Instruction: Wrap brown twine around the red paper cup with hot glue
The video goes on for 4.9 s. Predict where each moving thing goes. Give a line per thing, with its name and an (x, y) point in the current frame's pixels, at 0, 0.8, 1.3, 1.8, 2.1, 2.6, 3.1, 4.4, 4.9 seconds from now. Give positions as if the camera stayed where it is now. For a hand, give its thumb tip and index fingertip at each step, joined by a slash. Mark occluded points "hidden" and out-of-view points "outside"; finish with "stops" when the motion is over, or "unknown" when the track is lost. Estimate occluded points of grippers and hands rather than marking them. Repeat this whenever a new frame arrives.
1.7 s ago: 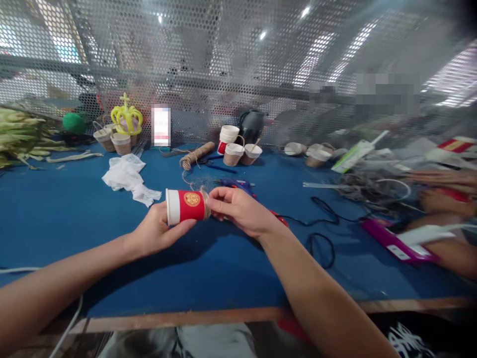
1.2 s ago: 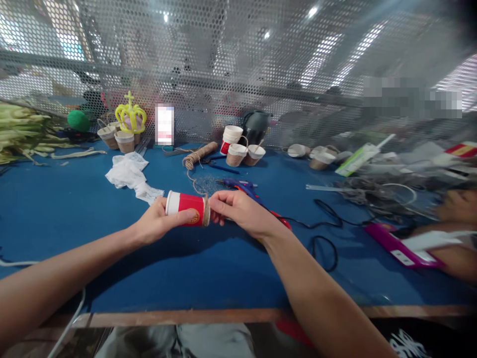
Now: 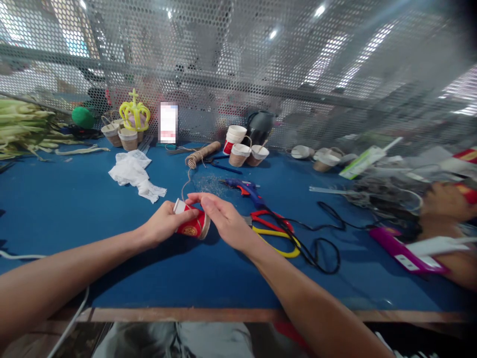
red paper cup: (192, 221) (186, 213) stops
blue hot glue gun: (248, 190) (242, 176) (242, 200) (238, 210) (239, 213) (239, 215) (239, 214) (235, 221) (236, 220)
left hand: (254, 214)/(247, 223) (247, 208)/(241, 217) (245, 204)/(236, 216) (246, 204)/(235, 215) (246, 204)/(236, 215) (246, 205)/(243, 214) stops
right hand: (252, 200)/(236, 203) (296, 192)/(295, 189) (282, 215)/(288, 225) (281, 220)/(299, 235) (283, 222)/(300, 237) (284, 221)/(297, 235) (284, 223)/(299, 237) (281, 230)/(299, 244) (283, 228)/(297, 242)

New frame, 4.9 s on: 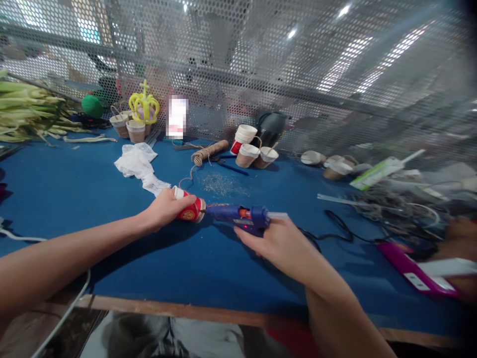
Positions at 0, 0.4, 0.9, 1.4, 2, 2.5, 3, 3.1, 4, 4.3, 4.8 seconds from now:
blue hot glue gun: (242, 216) (242, 217) (241, 218) (244, 213) (242, 208) (243, 210) (240, 207) (241, 206) stops
left hand: (250, 201)/(247, 210) (250, 202)/(247, 210) (250, 201)/(247, 212) (248, 201)/(245, 210) (250, 203)/(241, 215) (250, 203)/(243, 214) (251, 204)/(239, 216) (251, 203)/(237, 215) (251, 205)/(240, 216) stops
right hand: (290, 228)/(304, 244) (289, 230)/(304, 244) (288, 231)/(302, 244) (291, 223)/(301, 238) (288, 220)/(302, 237) (290, 221)/(306, 240) (285, 220)/(303, 237) stops

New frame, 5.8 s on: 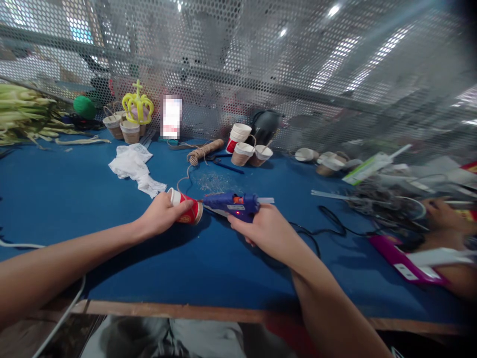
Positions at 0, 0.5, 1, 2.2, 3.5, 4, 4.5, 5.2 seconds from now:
blue hot glue gun: (234, 205) (237, 207) (238, 209) (239, 216) (233, 204) (243, 207) (246, 173) (235, 180)
left hand: (246, 204)/(235, 216) (247, 205)/(237, 216) (246, 205)/(242, 214) (246, 205)/(240, 217) (246, 206)/(236, 219) (245, 204)/(237, 216) (246, 201)/(242, 212) (249, 208)/(246, 221)
right hand: (280, 217)/(295, 234) (283, 220)/(295, 235) (284, 223)/(299, 236) (285, 229)/(301, 242) (280, 218)/(294, 233) (285, 223)/(296, 235) (293, 181)/(299, 192) (289, 180)/(297, 183)

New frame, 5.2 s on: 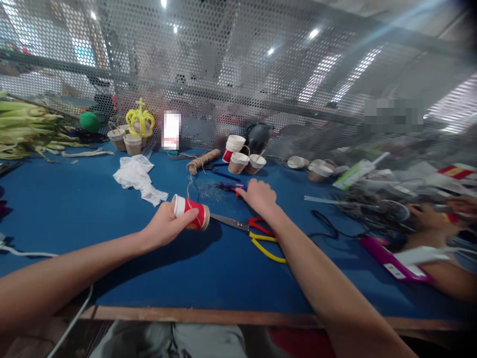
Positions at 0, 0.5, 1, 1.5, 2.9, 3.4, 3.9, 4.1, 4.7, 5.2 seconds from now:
red paper cup: (192, 213) (198, 219) (200, 222) (198, 223) (206, 220) (205, 219) (203, 213) (201, 210) (200, 216) (206, 235)
blue hot glue gun: (236, 189) (248, 190) stops
brown twine strand: (189, 187) (205, 186) (220, 189) (221, 188) (217, 191) (216, 190) (212, 193) (210, 192) (209, 193) (195, 195)
left hand: (251, 213)/(249, 226) (257, 220)/(252, 233) (255, 216)/(252, 222) (257, 214)/(250, 222) (259, 226)/(254, 235) (257, 227)/(250, 237) (255, 224)/(257, 231) (258, 226)/(262, 224) (260, 222)/(257, 224) (264, 243)/(256, 248)
right hand: (286, 188)/(294, 191) (250, 203)/(250, 206) (264, 202)/(260, 203) (264, 200)/(261, 200) (259, 207)/(257, 208) (258, 209)/(255, 210) (264, 200)/(269, 216) (262, 206)/(266, 212) (262, 199)/(261, 208) (240, 191)/(237, 191)

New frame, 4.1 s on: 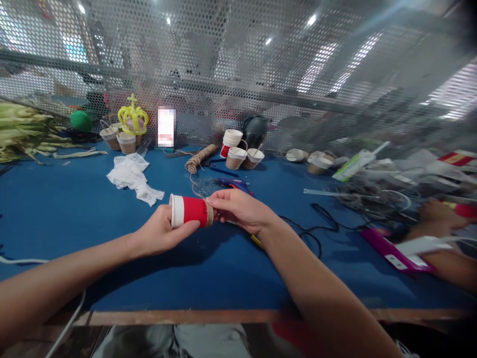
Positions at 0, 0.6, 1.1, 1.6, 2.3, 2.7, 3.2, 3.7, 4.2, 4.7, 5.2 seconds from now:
red paper cup: (191, 212) (190, 218) (196, 238) (192, 235) (196, 227) (198, 232) (196, 234) stops
brown twine strand: (199, 192) (199, 193) (186, 196) (177, 191) (184, 194) (184, 194) (184, 194) (182, 196) (182, 195) (186, 189) (186, 189)
left hand: (252, 226)/(257, 223) (254, 222)/(251, 224) (258, 244)/(250, 249) (254, 231)/(251, 239) (253, 226)/(240, 241) (257, 234)/(245, 247) (251, 227)/(248, 236) (244, 220)/(243, 233) (254, 236)/(244, 241) (254, 234)/(243, 241) (255, 231)/(243, 241)
right hand: (255, 204)/(261, 211) (257, 197)/(256, 206) (234, 189)/(231, 189) (236, 185)/(230, 186) (257, 195)/(248, 206) (259, 192)/(246, 207) (259, 193)/(247, 202) (248, 226)/(247, 223) (245, 228)/(246, 225) (267, 205)/(263, 211) (255, 196)/(252, 210)

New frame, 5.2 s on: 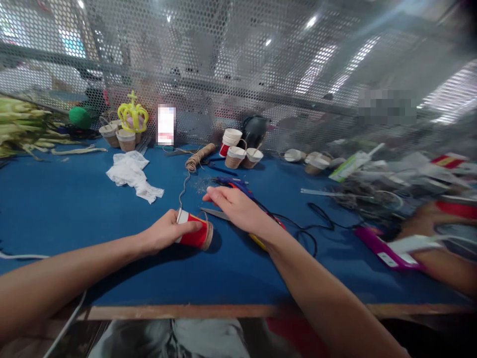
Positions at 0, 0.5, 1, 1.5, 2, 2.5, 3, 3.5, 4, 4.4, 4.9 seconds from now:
red paper cup: (195, 231) (193, 232) (191, 220) stops
blue hot glue gun: (238, 185) (238, 185) (236, 185) (244, 175) (246, 207) (243, 214) stops
left hand: (256, 228)/(243, 238) (255, 224)/(246, 233) (247, 212)/(242, 227) (247, 208)/(238, 223) (246, 204)/(245, 215) (247, 204)/(248, 216) (247, 204)/(247, 217) (246, 206)/(249, 216) (246, 207)/(245, 221) (246, 207)/(248, 218) (247, 207)/(251, 217)
right hand: (256, 193)/(253, 207) (237, 200)/(232, 214) (294, 189)/(295, 189) (290, 190)/(290, 190) (286, 221)/(301, 232) (286, 225)/(305, 236) (286, 227)/(298, 238) (286, 224)/(293, 235) (284, 222)/(282, 226) (285, 222)/(285, 229) (286, 223)/(293, 234)

